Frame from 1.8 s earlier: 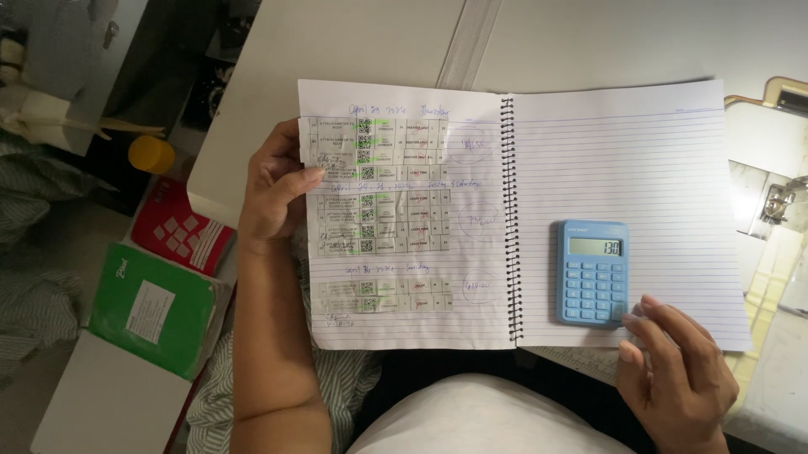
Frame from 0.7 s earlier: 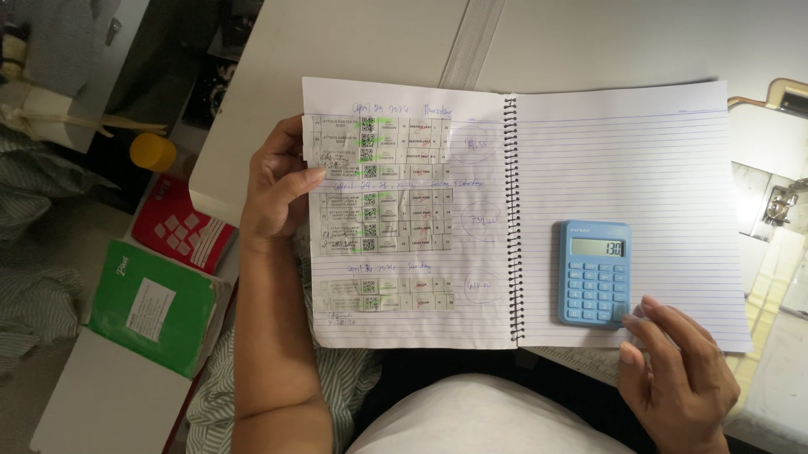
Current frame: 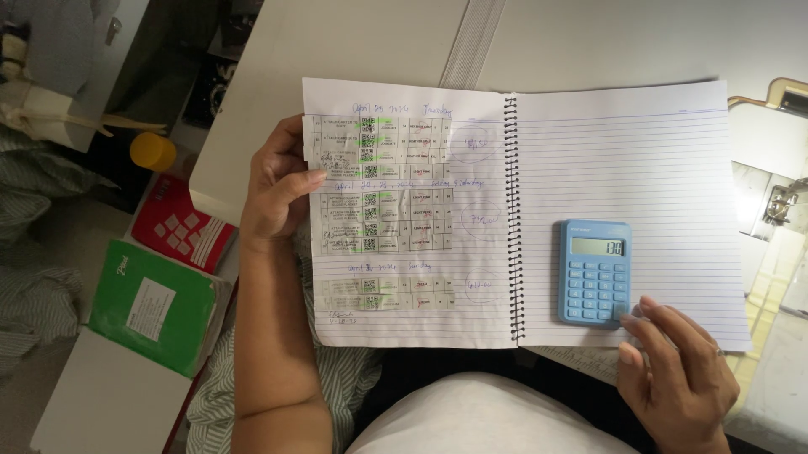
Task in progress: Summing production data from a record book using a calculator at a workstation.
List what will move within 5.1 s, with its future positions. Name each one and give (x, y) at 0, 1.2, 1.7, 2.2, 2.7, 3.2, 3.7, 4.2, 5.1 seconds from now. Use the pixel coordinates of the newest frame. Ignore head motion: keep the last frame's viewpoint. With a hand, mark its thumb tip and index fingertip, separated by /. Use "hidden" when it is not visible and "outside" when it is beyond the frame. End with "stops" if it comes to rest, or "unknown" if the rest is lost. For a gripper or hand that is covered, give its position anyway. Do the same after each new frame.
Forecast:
left hand: (319, 174)/(324, 123) (314, 171)/(315, 122) (311, 173)/(311, 124) (312, 171)/(311, 124) (312, 174)/(313, 122) (310, 173)/(308, 129) (311, 177)/(314, 126) (309, 176)/(305, 130) (311, 173)/(311, 124)
right hand: (626, 345)/(629, 319) (609, 356)/(611, 323) (603, 348)/(607, 317) (600, 349)/(610, 315) (566, 352)/(575, 318) (566, 356)/(578, 317) (579, 349)/(597, 309) (627, 325)/(622, 305) (609, 320)/(597, 298)

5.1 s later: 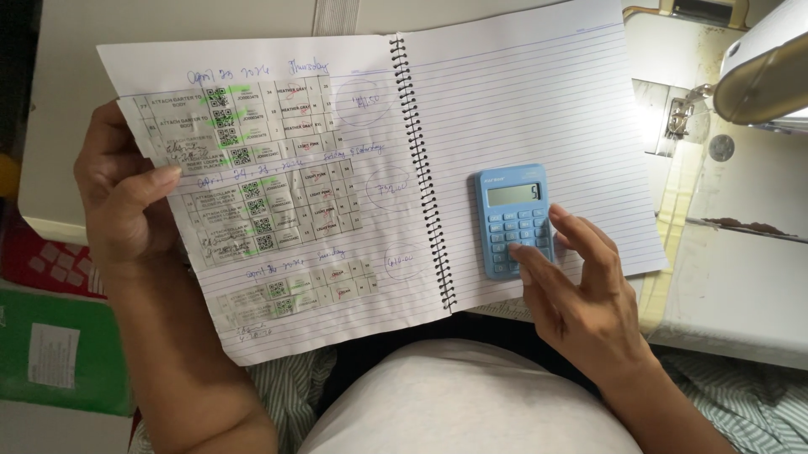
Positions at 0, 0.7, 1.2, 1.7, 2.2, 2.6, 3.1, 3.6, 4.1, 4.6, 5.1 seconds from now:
left hand: (167, 172)/(150, 110) (171, 173)/(154, 111) (168, 174)/(148, 110) (166, 177)/(148, 115) (164, 181)/(144, 114) (165, 178)/(145, 115) (163, 177)/(146, 115) (163, 181)/(144, 116) (159, 179)/(142, 115) stops
right hand: (532, 266)/(517, 248) (523, 290)/(507, 273) (571, 258)/(561, 242) (569, 251)/(553, 240) (560, 251)/(545, 238) (560, 251)/(541, 237) (539, 270)/(540, 258) (526, 280)/(512, 263) (506, 264)/(493, 246) (563, 301)/(563, 271) (540, 300)/(544, 271)

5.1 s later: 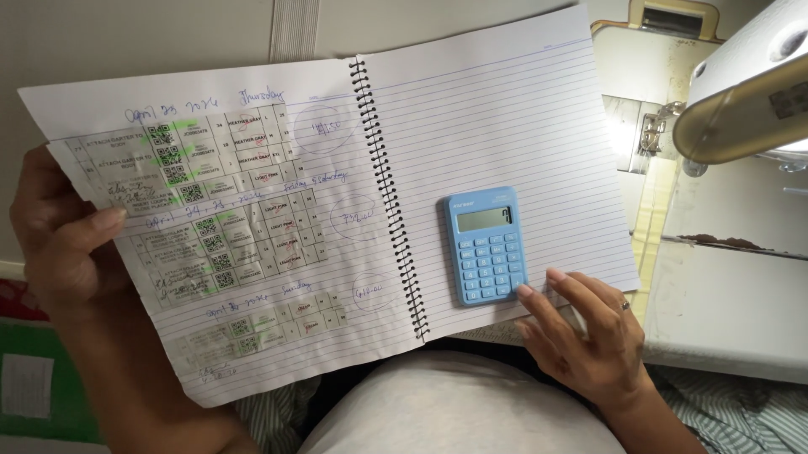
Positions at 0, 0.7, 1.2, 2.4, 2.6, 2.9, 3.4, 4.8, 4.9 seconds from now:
right hand: (522, 320)/(524, 290) (514, 315)/(507, 295) (509, 324)/(534, 291) (527, 304)/(529, 281) (528, 304)/(528, 280) (528, 308)/(528, 280) (529, 302)/(527, 281) (528, 294)/(519, 280) (531, 294)/(519, 277)

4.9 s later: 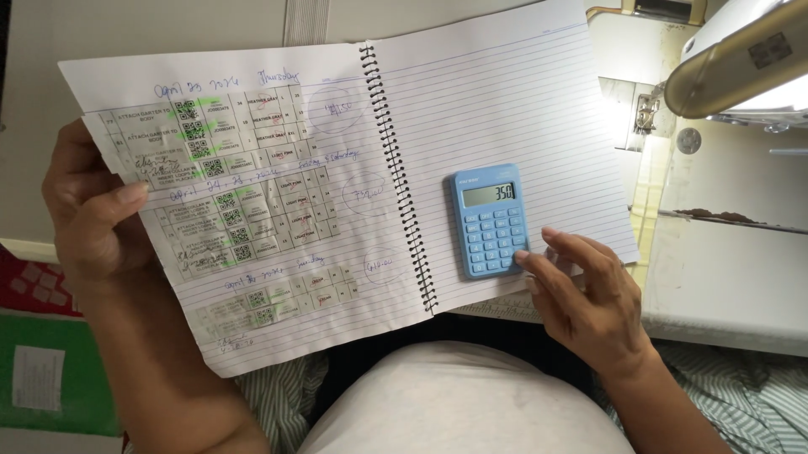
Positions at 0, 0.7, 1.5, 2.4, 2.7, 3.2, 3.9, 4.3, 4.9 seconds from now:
spiral record notebook: (399, 180) (399, 182) (399, 182) (398, 190) (397, 188) (400, 199) (399, 202) (404, 189) (398, 188)
left hand: (135, 190)/(114, 123) (134, 193)/(115, 126) (136, 193)/(118, 128) (139, 197)/(121, 136) (132, 196)/(112, 139) (137, 204)/(122, 146) (132, 216)/(110, 160) (137, 193)/(122, 133) (132, 196)/(117, 132)
right hand: (535, 271)/(524, 254) (476, 290)/(478, 259) (517, 277)/(509, 255) (537, 293)/(543, 270) (523, 302)/(527, 277) (513, 298)/(515, 277) (524, 309)/(550, 285) (531, 291)/(555, 270) (527, 282)/(546, 263)

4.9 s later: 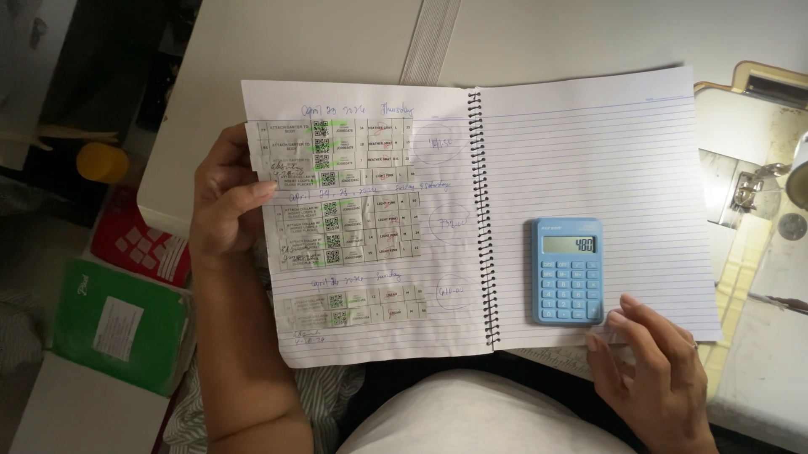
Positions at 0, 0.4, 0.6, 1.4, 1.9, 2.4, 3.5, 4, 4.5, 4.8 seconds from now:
light blue calculator: (569, 271) (569, 271) (569, 271) (569, 271) (569, 271) (569, 271) (569, 271) (565, 264) (584, 251) (580, 254)
left hand: (266, 187)/(267, 134) (266, 186)/(269, 134) (265, 185)/(268, 133) (267, 188)/(267, 134) (266, 188)/(268, 133) (269, 191)/(268, 138) (261, 198)/(274, 145) (289, 184)/(297, 146) (287, 196)/(295, 156) (280, 200)/(287, 155)
right hand: (593, 335)/(619, 319) (592, 335)/(617, 319) (590, 334)/(613, 318) (590, 335)/(611, 318) (588, 333)/(607, 315) (590, 334)/(609, 316) (588, 335)/(614, 318) (530, 321)/(592, 262) (567, 297)/(629, 266) (549, 299)/(628, 270)

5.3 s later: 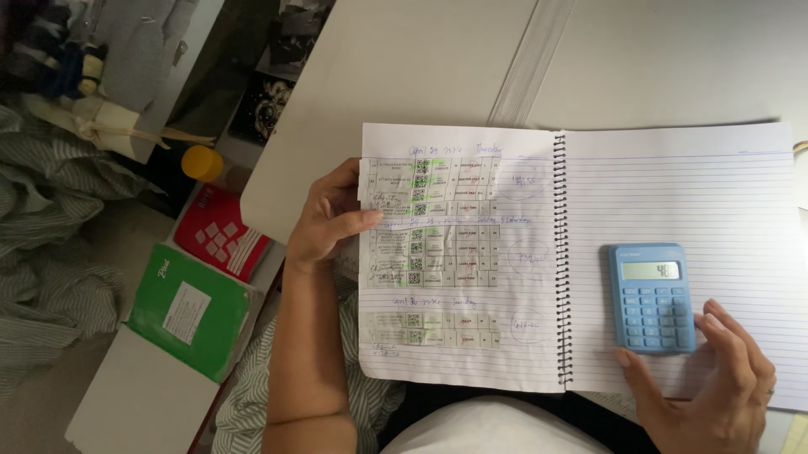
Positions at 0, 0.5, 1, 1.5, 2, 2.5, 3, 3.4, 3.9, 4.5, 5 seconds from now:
left hand: (377, 213)/(388, 170) (375, 212)/(389, 171) (371, 210)/(386, 172) (371, 208)/(385, 170) (370, 217)/(381, 175) (363, 220)/(379, 174) (363, 219)/(379, 175) (363, 221)/(377, 175) (363, 219)/(377, 175) (366, 209)/(375, 165) (342, 184)/(324, 107)
right hand: (620, 340)/(710, 321) (617, 340)/(708, 321) (618, 337)/(708, 320) (617, 340)/(704, 319) (625, 338)/(705, 319) (624, 334)/(704, 319) (625, 335)/(702, 318) (623, 335)/(699, 318) (625, 336)/(699, 318) (623, 333)/(697, 315) (621, 332)/(695, 310)

